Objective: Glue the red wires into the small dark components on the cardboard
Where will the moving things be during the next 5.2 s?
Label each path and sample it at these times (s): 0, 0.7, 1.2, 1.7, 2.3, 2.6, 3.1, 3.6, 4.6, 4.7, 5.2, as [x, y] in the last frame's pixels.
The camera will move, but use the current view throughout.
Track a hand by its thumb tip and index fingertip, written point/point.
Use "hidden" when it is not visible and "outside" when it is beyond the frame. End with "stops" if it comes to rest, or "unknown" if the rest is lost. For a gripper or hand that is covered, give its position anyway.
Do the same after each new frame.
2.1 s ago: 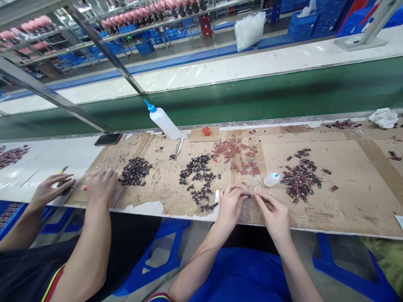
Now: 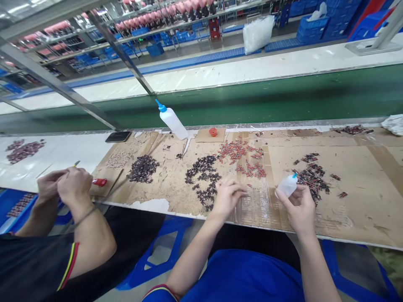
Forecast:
small glue bottle with blue tip: [288, 185] [279, 202] [279, 201] [281, 201] [270, 185] stops
small dark component: [248, 192] [252, 203] [253, 203] [253, 203] [251, 202] [252, 203] [254, 203] [256, 202] [259, 205] [261, 207] hidden
small red wire piece: hidden hidden hidden hidden hidden [258, 196] [255, 201] [257, 201] [260, 204] [261, 205] hidden
left hand: [244, 192]/[247, 195] [249, 205]/[252, 201] [249, 205]/[252, 203] [249, 205]/[252, 203] [246, 185]/[249, 187] [254, 196]/[258, 201] [248, 204]/[252, 204] [254, 204]/[259, 204] [255, 207]/[259, 207] [257, 209]/[261, 208] [221, 185]/[222, 178]
right hand: [277, 191]/[288, 189] [273, 197]/[275, 204] [274, 195]/[276, 203] [277, 195]/[278, 200] [267, 191]/[289, 182] [262, 202]/[261, 200] [260, 202]/[257, 203] [261, 202]/[258, 204] [261, 209]/[259, 203] [262, 209]/[260, 205] [299, 196]/[305, 188]

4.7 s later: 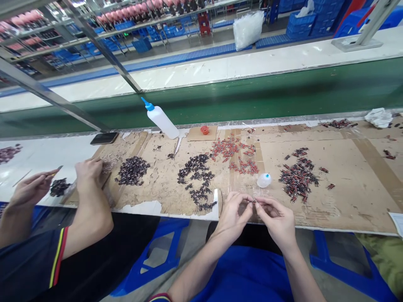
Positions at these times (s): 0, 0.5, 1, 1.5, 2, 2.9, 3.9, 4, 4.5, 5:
small glue bottle with blue tip: [263, 180] [263, 180] [265, 179] [276, 186] [275, 187] [270, 192] [270, 180] stops
left hand: [250, 204]/[254, 204] [214, 183]/[215, 176] [230, 194]/[234, 179] [230, 178]/[231, 179] [242, 194]/[246, 189] [242, 194]/[245, 189] [228, 167]/[231, 167] [228, 167]/[230, 167] [249, 188]/[255, 191] [242, 191]/[248, 192]
right hand: [255, 204]/[253, 200] [290, 189]/[295, 181] [259, 184]/[265, 175] [268, 188]/[274, 186] [268, 185]/[270, 187] [266, 187]/[265, 192] [262, 183]/[276, 176] [260, 183]/[274, 174] [252, 193]/[251, 190] [250, 193]/[251, 195]

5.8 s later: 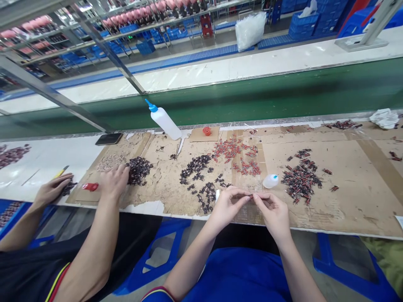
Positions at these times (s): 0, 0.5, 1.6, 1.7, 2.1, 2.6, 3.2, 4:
small glue bottle with blue tip: [270, 181] [270, 181] [270, 181] [270, 181] [277, 184] [284, 190] [270, 192] [270, 192]
left hand: [249, 198]/[251, 197] [249, 197]/[253, 196] [242, 187]/[247, 185] [232, 183]/[238, 183] [236, 188]/[235, 191] [247, 196]/[249, 196] [245, 194]/[247, 191] [245, 194]/[247, 192]
right hand: [254, 196]/[253, 199] [256, 199]/[254, 199] [298, 193]/[301, 186] [284, 189]/[293, 179] [267, 184]/[278, 181] [278, 188]/[279, 188] [266, 188]/[268, 197] [266, 188]/[268, 196]

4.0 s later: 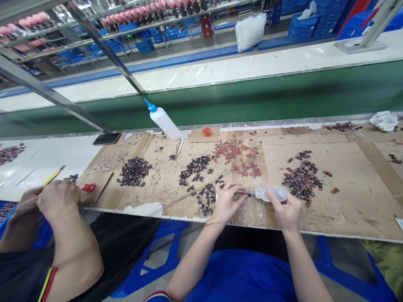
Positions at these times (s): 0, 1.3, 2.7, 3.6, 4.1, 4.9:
small glue bottle with blue tip: [271, 194] [276, 189] stops
small dark component: [249, 195] hidden [251, 194] [252, 199] [256, 204] hidden
small red wire piece: hidden [254, 194] [253, 194] [253, 198] [256, 203] hidden
left hand: [245, 196]/[247, 193] [246, 188]/[252, 192] [245, 195]/[251, 195] [249, 201]/[253, 200] [255, 206]/[259, 205] [228, 187]/[237, 188]
right hand: [266, 190]/[268, 198] [256, 202]/[258, 195] [256, 198]/[256, 195] [254, 203]/[252, 202] [259, 207]/[257, 206] [270, 191]/[277, 186]

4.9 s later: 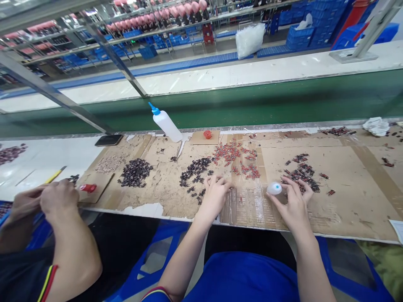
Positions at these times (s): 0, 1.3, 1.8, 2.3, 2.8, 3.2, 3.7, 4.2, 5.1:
small dark component: hidden [246, 192] [246, 192] [245, 193] [245, 193] [245, 193] [249, 195] [249, 198] [259, 203]
left hand: [228, 188]/[236, 190] [243, 195]/[246, 190] [243, 195]/[247, 191] [239, 194]/[244, 192] [240, 198]/[245, 202] [241, 195]/[246, 192] [245, 197]/[248, 195] [246, 201]/[249, 200] [256, 205]/[260, 205]
right hand: [268, 192]/[275, 187] [264, 187]/[267, 193] [264, 186]/[267, 193] [266, 187]/[279, 187] [262, 200]/[282, 196] [257, 201]/[254, 201] [253, 199]/[249, 199] [250, 201]/[247, 202] [259, 208]/[255, 208]

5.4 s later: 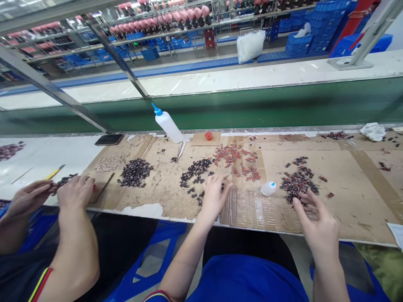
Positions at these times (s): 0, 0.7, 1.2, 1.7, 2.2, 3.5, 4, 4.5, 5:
small glue bottle with blue tip: [268, 189] [269, 193] [274, 200] [263, 195] [265, 195] [271, 189] stops
left hand: [231, 184]/[231, 177] [245, 197]/[249, 198] [241, 200]/[245, 196] [240, 200]/[244, 195] [240, 200]/[244, 194] [246, 182]/[248, 184] [248, 200]/[252, 198] [243, 200]/[248, 201] [248, 202]/[250, 204]
right hand: [294, 200]/[300, 191] [263, 197]/[265, 191] [266, 196]/[267, 197] [259, 192]/[263, 201] [261, 192]/[263, 200] [270, 202]/[291, 204] [257, 202]/[252, 200] [251, 201]/[247, 200] [251, 203]/[246, 204]

